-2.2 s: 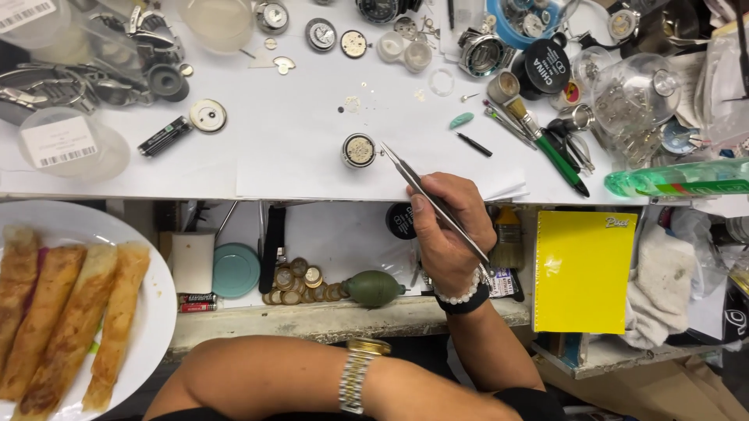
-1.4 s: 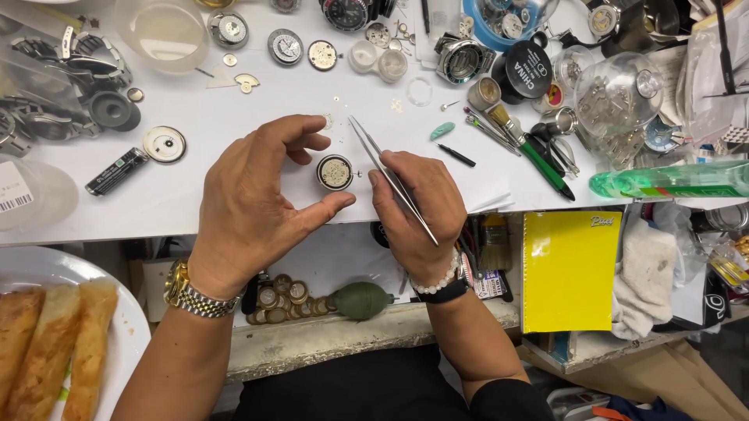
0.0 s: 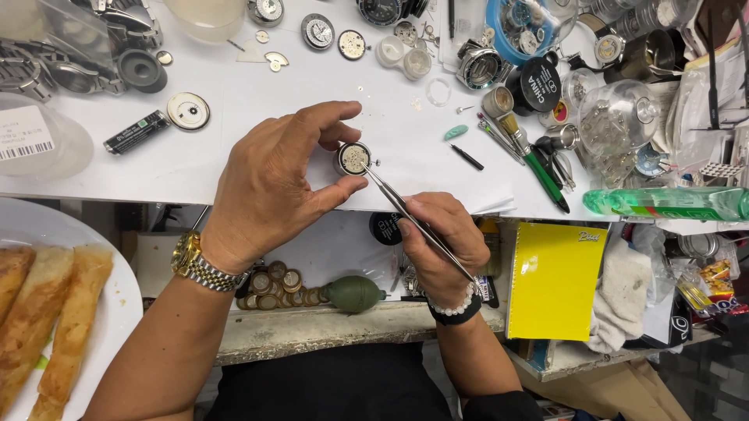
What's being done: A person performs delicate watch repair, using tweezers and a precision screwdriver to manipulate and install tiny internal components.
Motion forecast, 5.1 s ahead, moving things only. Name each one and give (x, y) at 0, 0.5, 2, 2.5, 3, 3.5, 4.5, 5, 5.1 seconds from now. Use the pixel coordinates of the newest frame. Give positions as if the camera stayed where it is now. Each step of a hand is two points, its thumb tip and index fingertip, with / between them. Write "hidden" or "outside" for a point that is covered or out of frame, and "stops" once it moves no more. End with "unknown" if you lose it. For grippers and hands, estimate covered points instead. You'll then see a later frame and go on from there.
metal tweezers: (424, 228) (419, 227) (431, 181) (425, 219) stops
left hand: (364, 182)/(351, 110) (364, 180)/(351, 110) (373, 180)/(361, 95) stops
right hand: (401, 221)/(411, 204) (402, 221)/(411, 206) (419, 177)/(427, 165) (413, 220)/(422, 206) stops

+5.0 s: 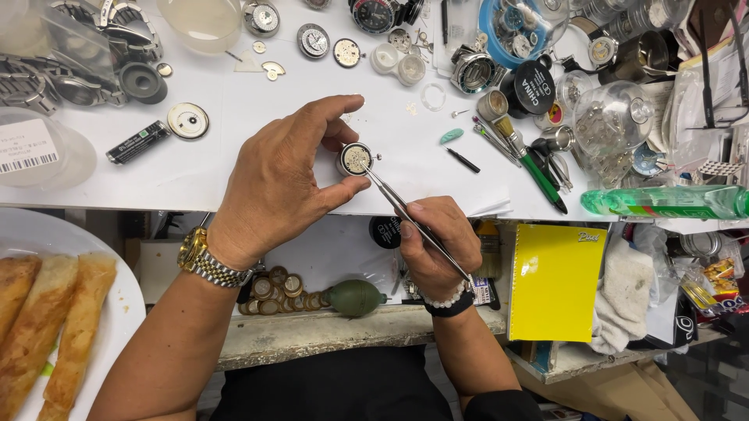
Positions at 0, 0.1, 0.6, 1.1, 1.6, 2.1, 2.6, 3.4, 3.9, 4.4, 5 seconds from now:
metal tweezers: (418, 225) (419, 223) (441, 190) (406, 150) (438, 181) (510, 163) (504, 144) (429, 38) (439, 158) (421, 164) (428, 165)
small black precision screwdriver: (462, 160) (462, 160) (462, 160) (462, 160) (462, 160) (465, 155) (459, 137) (398, 50) (391, 159) (376, 167) (379, 169)
tiny dark watch gear: hidden hidden hidden (353, 94) (384, 119) (384, 138) stops
right hand: (405, 222)/(412, 209) (408, 222)/(415, 209) (425, 190)/(438, 169) (394, 149)/(403, 128) (422, 173)/(430, 159) (485, 181)/(499, 161) (467, 146)/(472, 142) (440, 52)/(417, 58) (411, 169)/(412, 164) (395, 179)/(392, 176) (401, 181)/(399, 177)

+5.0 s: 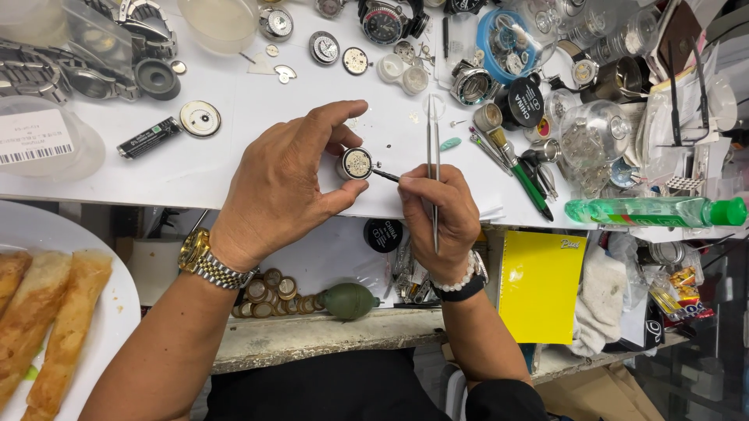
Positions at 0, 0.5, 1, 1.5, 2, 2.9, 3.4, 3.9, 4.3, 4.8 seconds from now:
metal tweezers: (434, 173) (500, 173) (459, 188) (446, 197) (440, 205) (423, 222) (421, 222) (422, 223) stops
small black precision screwdriver: (386, 175) (454, 169) stops
right hand: (407, 187)/(407, 183) (468, 181)/(477, 170) (443, 189)/(452, 168) (435, 203)/(445, 185) (426, 203)/(439, 190) (409, 225)/(415, 207) (406, 224)/(412, 207) (409, 224)/(415, 210) (412, 222)/(416, 205) (412, 220)/(417, 204)

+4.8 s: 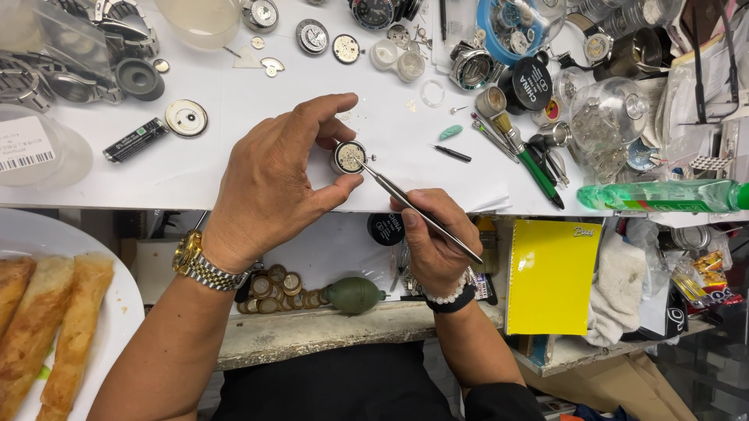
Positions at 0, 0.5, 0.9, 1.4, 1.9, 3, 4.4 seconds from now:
metal tweezers: (423, 213) (439, 207) (411, 191) (396, 179) (412, 203) (375, 99) (391, 168)
watch movement in round holder: (350, 157) (343, 163) (345, 171) (344, 167) (348, 157) (333, 160) (337, 168)
left hand: (357, 176)/(348, 101) (353, 175)/(348, 101) (368, 188)/(348, 106) (359, 184)/(349, 101) (351, 181)/(350, 97) (341, 176)/(309, 58) (343, 184)/(331, 72)
right hand: (407, 212)/(412, 196) (423, 204)/(435, 181) (397, 189)/(407, 173) (383, 179)/(391, 163) (405, 200)/(403, 186) (357, 99)/(361, 76) (377, 168)/(385, 152)

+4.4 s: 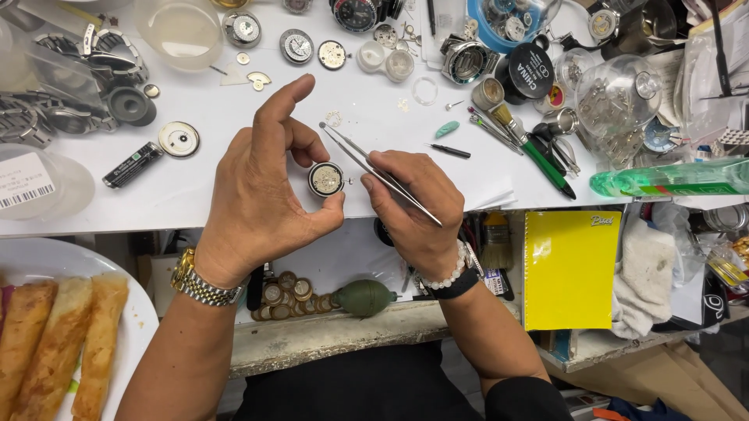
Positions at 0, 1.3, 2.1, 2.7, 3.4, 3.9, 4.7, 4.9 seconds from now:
metal tweezers: (382, 174) (439, 193) (448, 210) (419, 225) (413, 215) (408, 209) (401, 223) (397, 225)
watch movement in round holder: (325, 179) (330, 166) (334, 164) stops
tiny dark watch gear: (322, 124) (356, 162) (377, 163) (380, 158) (374, 139) (372, 139) (353, 152) (346, 159)
right hand: (368, 176)/(374, 159) (422, 197)/(431, 179) (435, 205)/(446, 199) (411, 224)/(416, 215) (405, 214)/(409, 206) (400, 208)/(404, 200) (396, 226)/(396, 221) (391, 225)/(390, 221)

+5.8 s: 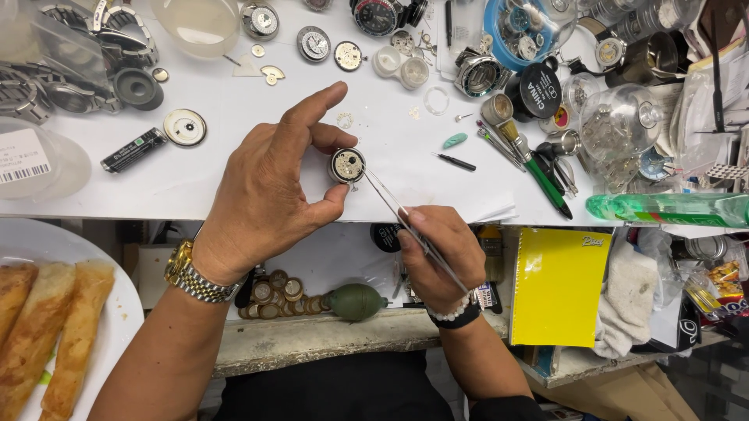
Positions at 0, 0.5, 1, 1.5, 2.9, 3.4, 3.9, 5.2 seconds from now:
metal tweezers: (417, 232) (414, 224) (412, 221) (433, 212) (426, 213) (419, 223) (425, 221) (411, 228)
left hand: (339, 189)/(338, 95) (337, 190)/(337, 94) (338, 189)/(338, 95) (354, 190)/(331, 92) (356, 190)/(338, 98) (357, 189)/(339, 99) (357, 190)/(345, 103) (348, 190)/(339, 98)
right hand: (402, 231)/(413, 218) (402, 226)/(410, 212) (402, 225)/(409, 212) (420, 209)/(431, 196) (415, 211)/(424, 201) (414, 224)/(407, 218) (413, 223)/(424, 210) (399, 228)/(408, 217)

